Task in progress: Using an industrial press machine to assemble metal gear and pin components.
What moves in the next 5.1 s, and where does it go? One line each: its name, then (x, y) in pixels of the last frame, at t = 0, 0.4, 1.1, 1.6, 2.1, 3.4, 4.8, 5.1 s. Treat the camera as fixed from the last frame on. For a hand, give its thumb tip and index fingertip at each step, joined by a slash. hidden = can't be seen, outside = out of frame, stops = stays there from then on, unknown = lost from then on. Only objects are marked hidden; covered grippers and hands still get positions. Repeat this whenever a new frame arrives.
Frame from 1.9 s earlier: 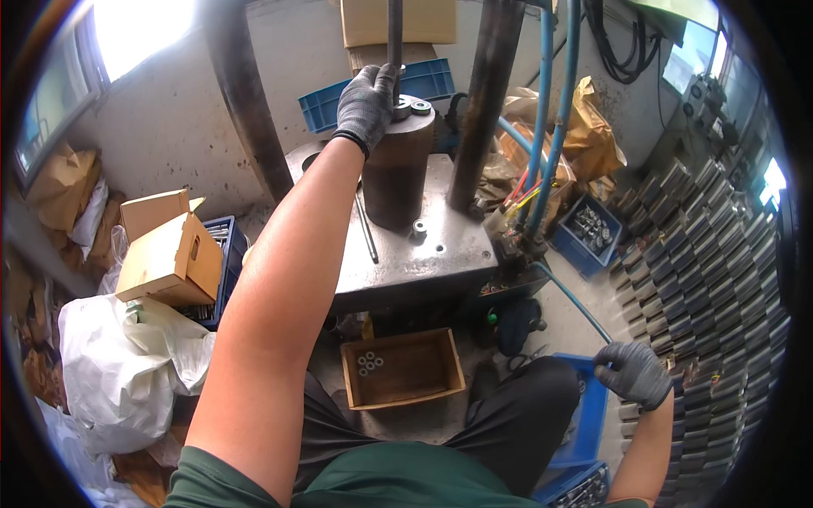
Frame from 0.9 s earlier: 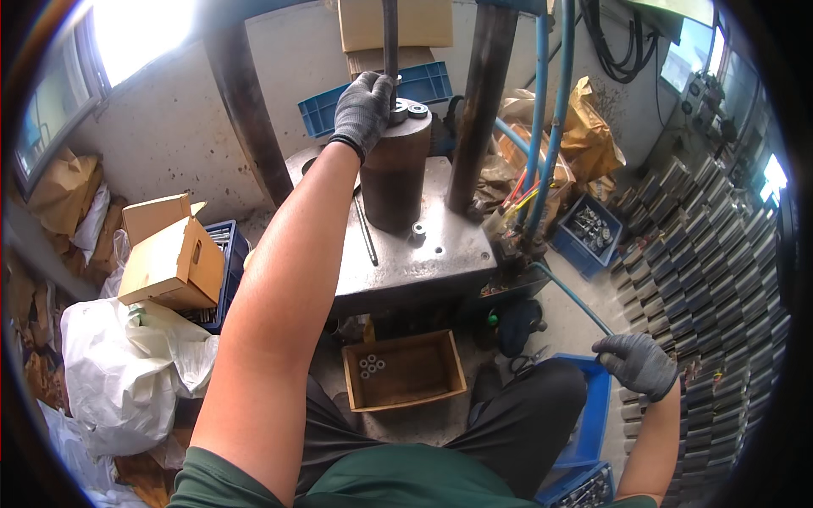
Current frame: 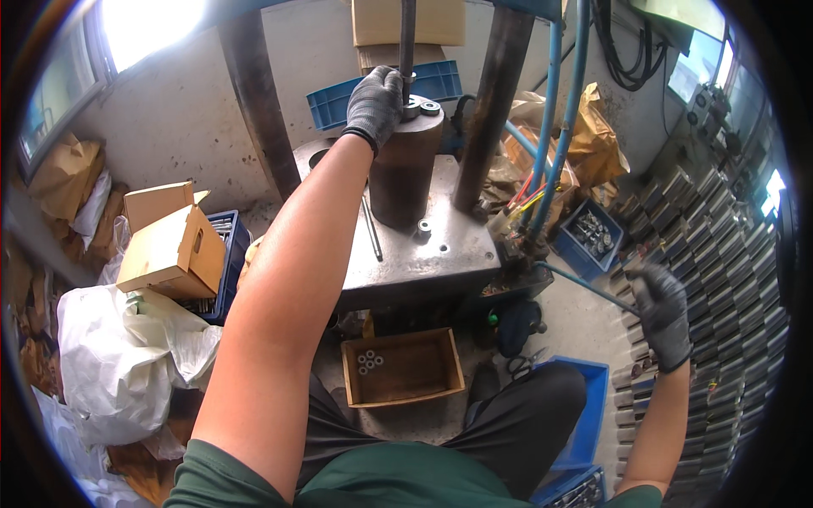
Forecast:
blue press lever with ball knob: (592, 288) (599, 236) (593, 235) (588, 275) (610, 304) stops
steel sleeve tube: (408, 38) (416, 39) (405, 33) (405, 33) (405, 33) (405, 33) (359, 39) (401, 19)
steel shaft with gear and bearing: hidden hidden (403, 89) (403, 89) (403, 89) (403, 89) (412, 85) (428, 82)
left hand: (395, 71)/(402, 77) (399, 75)/(405, 78) (424, 234)/(419, 224) (448, 261)/(445, 257) (456, 298)/(463, 282) (411, 202)/(413, 191) (402, 53)/(394, 63) (427, 50)/(415, 59)
right hand: (640, 284)/(637, 273) (639, 144)/(639, 140) (632, 157)/(630, 151) (641, 260)/(638, 243) (454, 322)/(447, 296) (429, 113)/(430, 104) (420, 107)/(427, 94) (443, 128)/(439, 118)

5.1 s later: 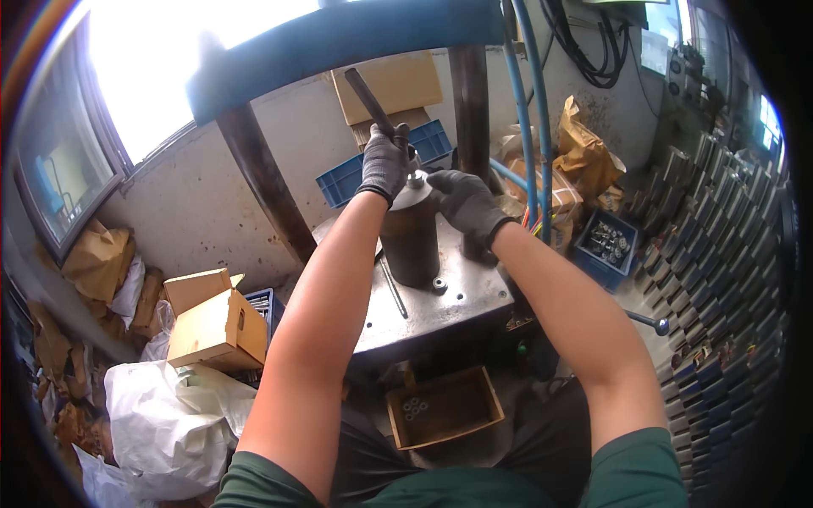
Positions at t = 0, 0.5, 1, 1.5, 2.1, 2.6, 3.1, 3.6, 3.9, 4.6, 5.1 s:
blue press lever with ball knob: (631, 316) (596, 302) (592, 302) (596, 321) (594, 260) (593, 300) (596, 322) (594, 319) (592, 315) (592, 316) (598, 259)
steel sleeve tube: (371, 104) (382, 98) (387, 93) (390, 93) (394, 93) (388, 93) stops
right hand: (431, 193)/(426, 183) (623, 324)/(625, 312) (618, 339)/(615, 325) (623, 375)/(618, 365) (623, 185)/(622, 166) (629, 322)/(620, 313) (623, 374)/(618, 368) (620, 372)/(616, 363) (620, 362)/(613, 350) (622, 358)/(616, 348) (620, 186)/(618, 177)

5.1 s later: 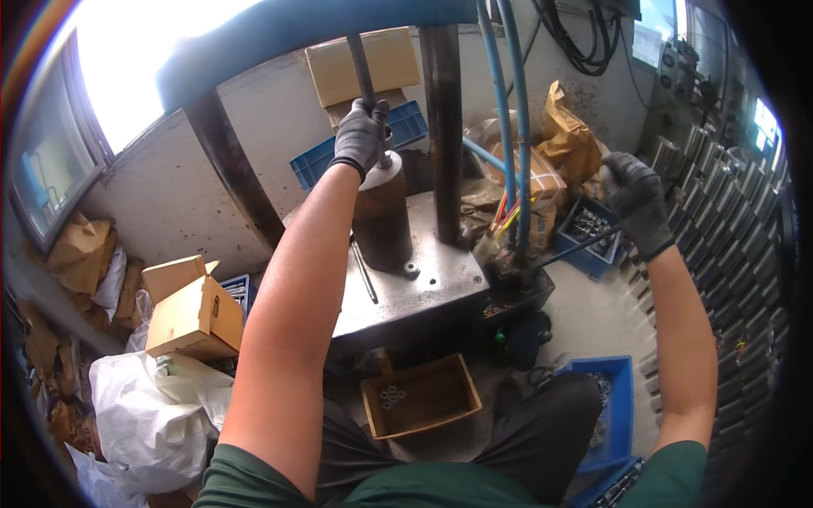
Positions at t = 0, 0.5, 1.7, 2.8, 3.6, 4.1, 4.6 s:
blue press lever with ball knob: (582, 246) (582, 244) (588, 293) stops
steel sleeve tube: (363, 75) (381, 113) (386, 287) stops
steel shaft with gear and bearing: (382, 147) hidden (434, 356) (450, 325) (638, 275) (620, 436) (612, 491)
left hand: (387, 101)/(378, 108) (393, 139)/(388, 126) (427, 328)/(448, 348) (451, 362)/(449, 348) (426, 425)/(430, 418) (397, 421)/(399, 411) (401, 421)/(401, 411)
right hand: (606, 170)/(605, 162) (612, 171)/(611, 164) (455, 347)/(454, 332) (464, 332)/(448, 338) (611, 332)/(606, 281) (612, 435)/(613, 432) (613, 506)/(620, 506)

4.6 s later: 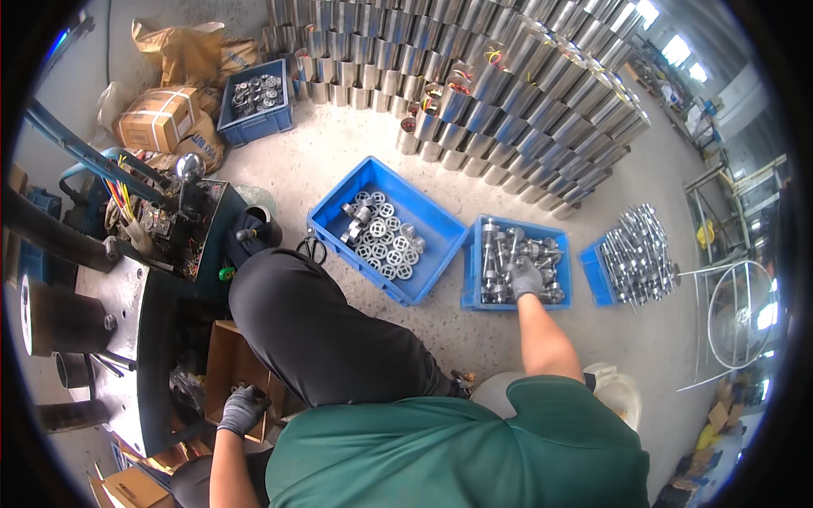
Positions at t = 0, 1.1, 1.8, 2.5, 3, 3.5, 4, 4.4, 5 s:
slim steel shaft: (105, 364) (105, 364) (105, 364) (105, 364) (113, 362) (123, 370) (135, 341) (131, 343) (125, 352)
small steel bearing: hidden hidden hidden hidden hidden hidden (135, 292) (138, 303) (133, 320)
left hand: (277, 395)/(270, 388) (274, 394)/(267, 389) (266, 375)/(260, 369) (141, 348)/(133, 345) (141, 356)/(131, 354) (140, 361)/(146, 350) (179, 345)/(181, 333) (176, 344)/(176, 333) (169, 362)/(169, 346)
right hand: (530, 268)/(539, 261) (525, 268)/(525, 265) (515, 240)/(512, 236) (189, 273)/(184, 267) (138, 299)/(128, 287) (141, 278)/(134, 266) (126, 286)/(122, 273) (119, 280)/(120, 280) (124, 317)/(135, 326)

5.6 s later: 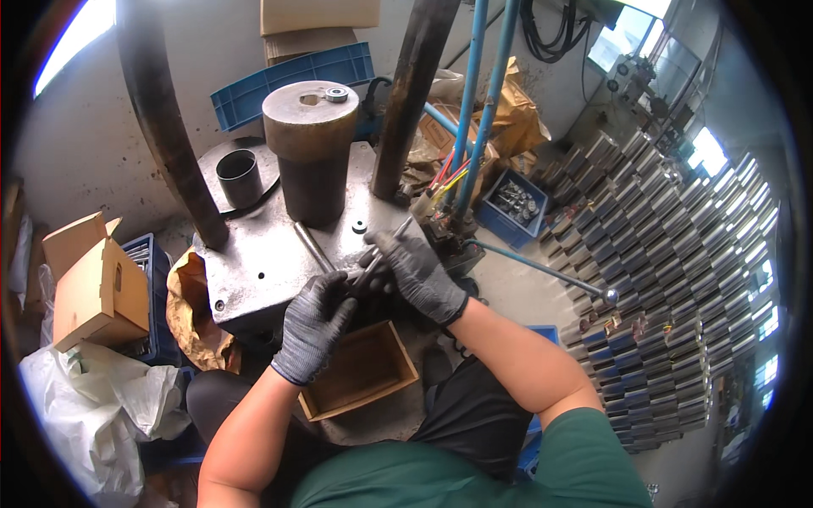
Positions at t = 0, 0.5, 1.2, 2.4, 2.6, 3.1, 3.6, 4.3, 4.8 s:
slim steel shaft: (380, 257) (416, 222) (545, 396) (545, 402) (548, 403) (537, 399) (536, 404) (530, 402) (527, 403)
left hand: (350, 301)/(340, 277) (272, 248)/(266, 249) (264, 250)/(256, 249) (259, 245)/(246, 245) (261, 243)/(248, 241) (254, 243)/(242, 242) (257, 243)/(244, 240) (254, 243)/(244, 243) (258, 245)/(249, 245)
right hand: (376, 237)/(367, 251) (406, 213)/(407, 222) (553, 388)/(542, 390) (549, 395)/(545, 396) (551, 397)/(549, 399) (536, 393)/(533, 395) (532, 397)/(533, 393) (531, 394)/(526, 394) (530, 394)/(526, 394)

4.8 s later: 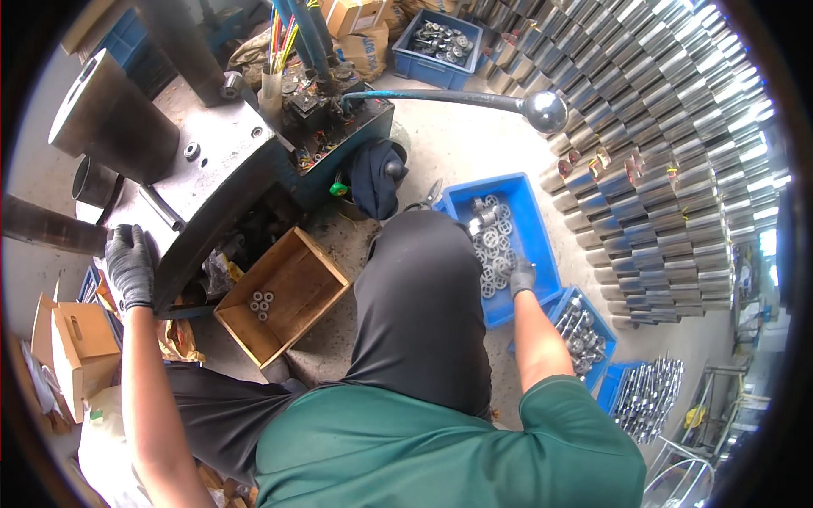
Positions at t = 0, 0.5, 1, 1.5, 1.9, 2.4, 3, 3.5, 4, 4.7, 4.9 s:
slim steel shaft: (514, 268) (519, 292) (523, 293) (503, 281) (517, 284) (527, 277) (611, 234) (244, 184) (242, 180) (230, 163) (234, 175)
small steel bearing: hidden hidden hidden hidden hidden hidden (608, 235) (240, 189) (237, 185) (230, 168) (233, 180)
round metal gear wheel: hidden hidden hidden hidden hidden (502, 272) (492, 207) (197, 238) (204, 245) (134, 244) (131, 246)
round metal gear wheel: hidden hidden hidden hidden hidden hidden (520, 252) (212, 215) (211, 225) (227, 246) (225, 243)
left hand: (132, 228)/(129, 232) (129, 230)/(126, 234) (132, 228)/(126, 230) (133, 235)/(129, 240) (141, 232)/(135, 236) (144, 228)/(139, 233) (203, 230)/(200, 212) (196, 244)/(213, 214) (208, 245)/(216, 233) (141, 245)/(133, 242) (138, 247)/(127, 246)
right hand: (516, 256)/(513, 257) (528, 284)/(512, 278) (535, 286)/(509, 270) (507, 277)/(498, 258) (498, 267)/(499, 257) (514, 265)/(508, 265) (532, 252)/(522, 235) (215, 229)/(201, 201) (199, 218)/(204, 216) (206, 225)/(213, 233) (208, 226)/(213, 236)

